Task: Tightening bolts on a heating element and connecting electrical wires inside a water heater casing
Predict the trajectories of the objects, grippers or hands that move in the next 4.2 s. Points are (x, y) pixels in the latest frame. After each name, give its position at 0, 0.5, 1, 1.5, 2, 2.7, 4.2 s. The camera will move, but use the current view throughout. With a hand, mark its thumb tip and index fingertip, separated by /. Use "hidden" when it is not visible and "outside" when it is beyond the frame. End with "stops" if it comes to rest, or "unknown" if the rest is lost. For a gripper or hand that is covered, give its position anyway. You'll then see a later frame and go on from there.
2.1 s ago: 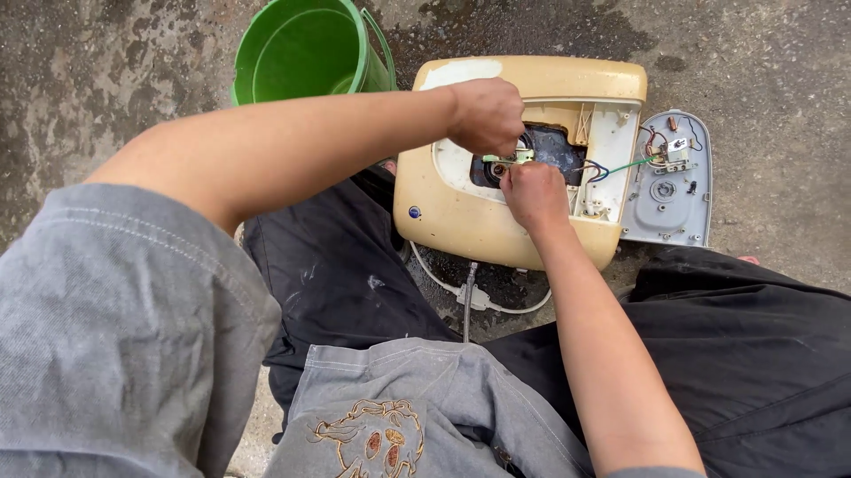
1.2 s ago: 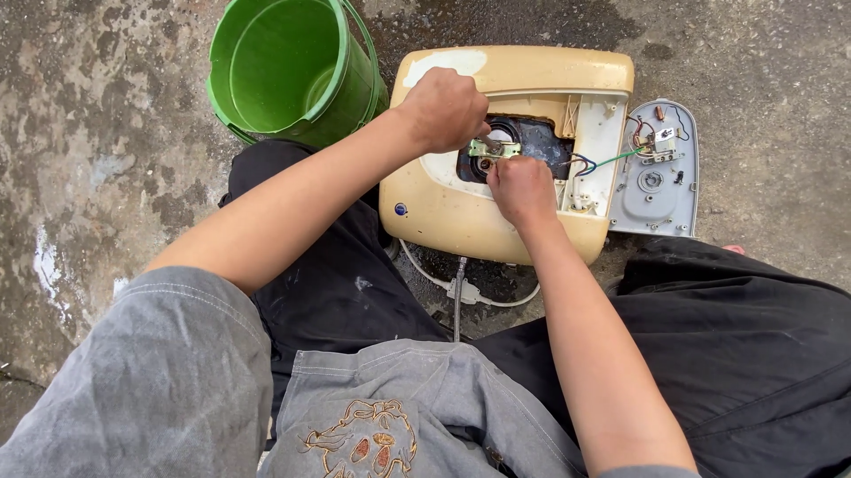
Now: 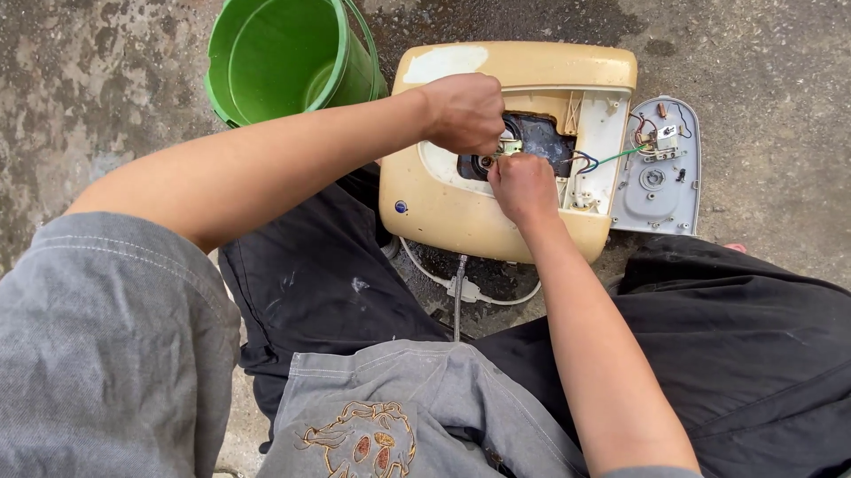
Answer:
small metal wrench: hidden (491, 114) (477, 149) (482, 149) (486, 149) hidden hidden
left hand: (481, 131)/(453, 134) (491, 99)/(463, 85) (465, 137)/(448, 147) (461, 145)/(457, 153) (463, 139)/(457, 150) (474, 133)/(456, 132) (477, 125)/(461, 131)

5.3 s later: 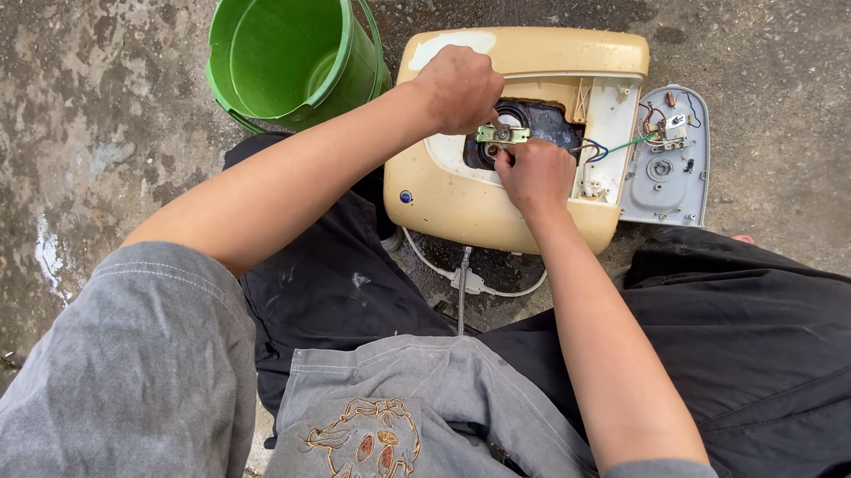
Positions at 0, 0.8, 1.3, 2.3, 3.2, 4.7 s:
small metal wrench: (496, 122) (507, 127) hidden hidden (494, 99) hidden
beige water heater: (516, 138) (518, 136) (516, 135) (497, 133) stops
left hand: (493, 117)/(468, 98) (495, 108)/(481, 107) (496, 116)/(482, 120) (490, 97)/(481, 121) (475, 78)/(465, 94) (466, 105)/(469, 114)
right hand: (508, 156)/(515, 156) (509, 152)/(518, 159) (510, 153)/(519, 162) (648, 170)/(619, 190) (537, 187)/(542, 208) (523, 179)/(525, 197)

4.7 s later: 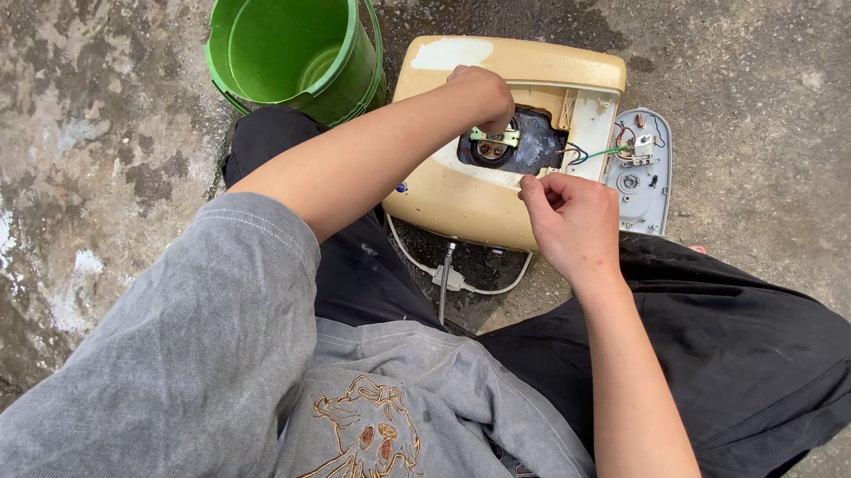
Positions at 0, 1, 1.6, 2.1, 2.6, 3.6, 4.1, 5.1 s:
left hand: (472, 115)/(474, 124) (490, 116)/(482, 112) (485, 117)/(474, 116) (487, 115)/(469, 113) (501, 113)/(487, 116) (488, 107)/(477, 103) (495, 117)/(475, 111) (487, 115)/(474, 117)
right hand: (530, 183)/(530, 201) (531, 179)/(536, 201) (529, 180)/(534, 199) (531, 179)/(536, 197) (523, 181)/(527, 202) (518, 186)/(525, 205) (517, 194)/(525, 208) (510, 197)/(519, 209)

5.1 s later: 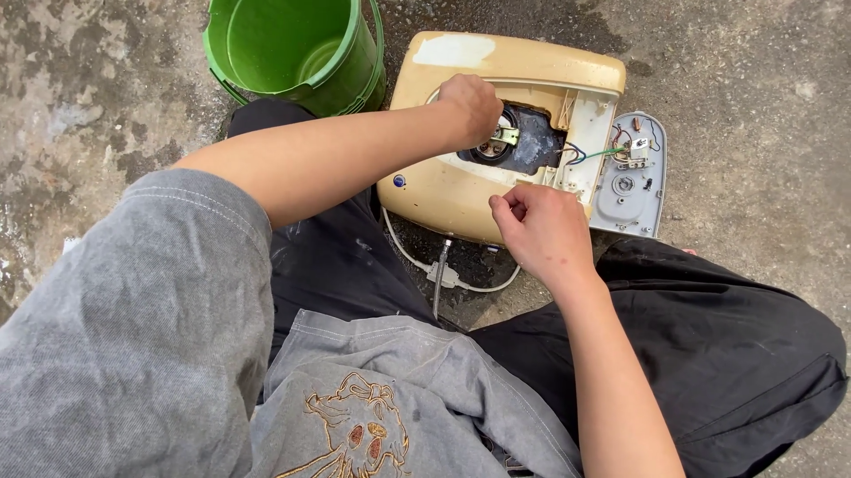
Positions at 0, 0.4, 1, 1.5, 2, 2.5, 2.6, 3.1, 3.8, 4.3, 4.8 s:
left hand: (481, 118)/(468, 120) (496, 119)/(478, 111) (492, 108)/(478, 112) (486, 110)/(471, 110) (476, 118)/(471, 118) (467, 112)/(465, 109) (467, 107)/(467, 111) (488, 104)/(472, 106) (496, 90)/(480, 90) (492, 96)/(472, 94) (480, 92)/(455, 90)
right hand: (499, 203)/(508, 216) (496, 210)/(506, 221) (494, 211)/(504, 222) (492, 213)/(502, 224) (487, 223)/(498, 229) (487, 231)/(499, 226) (485, 228)/(500, 222) (489, 222)/(503, 214) stops

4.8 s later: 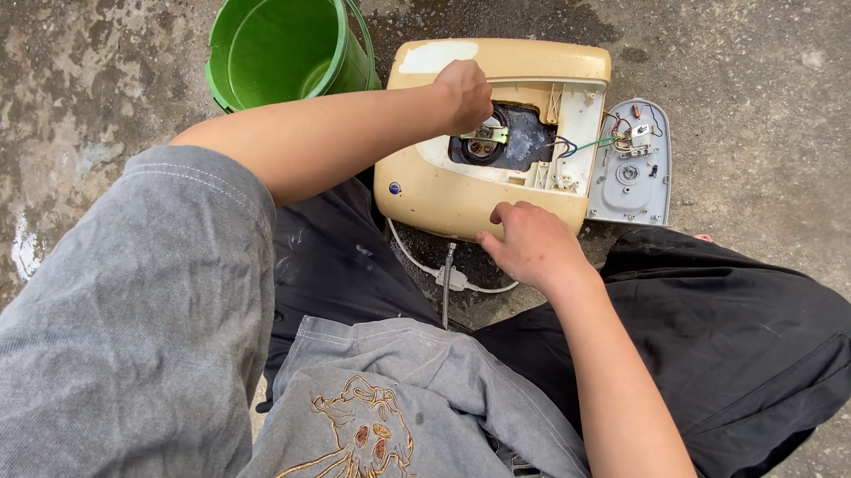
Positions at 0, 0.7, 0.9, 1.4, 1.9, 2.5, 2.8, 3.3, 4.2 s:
left hand: (478, 112)/(453, 111) (463, 111)/(461, 119) (469, 110)/(458, 108) (471, 108)/(466, 109) (457, 110)/(450, 121) (474, 114)/(469, 117) (477, 114)/(464, 112) (466, 116)/(460, 116) (462, 118)/(459, 131)

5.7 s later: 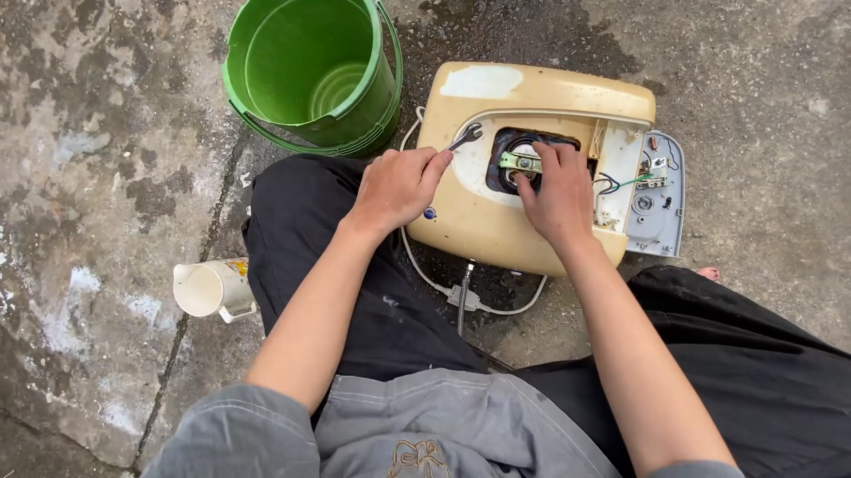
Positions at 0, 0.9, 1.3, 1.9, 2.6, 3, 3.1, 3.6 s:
small metal wrench: (463, 138) (423, 120) (437, 119) (498, 143) (477, 159) (437, 136) (448, 135) hidden
beige water heater: (532, 167) (532, 167) (532, 167) (521, 170) (515, 148) (496, 145) (505, 146) (522, 154)
left hand: (446, 155)/(424, 185) (409, 129)/(403, 159) (420, 128)/(413, 158) (479, 166)/(479, 152) (467, 165)/(462, 165) (440, 148)/(432, 151) (441, 146)/(433, 150) (475, 324)/(475, 323)
right hand: (522, 181)/(536, 153) (502, 173)/(527, 161) (499, 174)/(533, 161) (532, 198)/(545, 169) (560, 218)/(590, 190) (549, 219)/(581, 190) (549, 221)/(580, 192) (565, 224)/(593, 198)

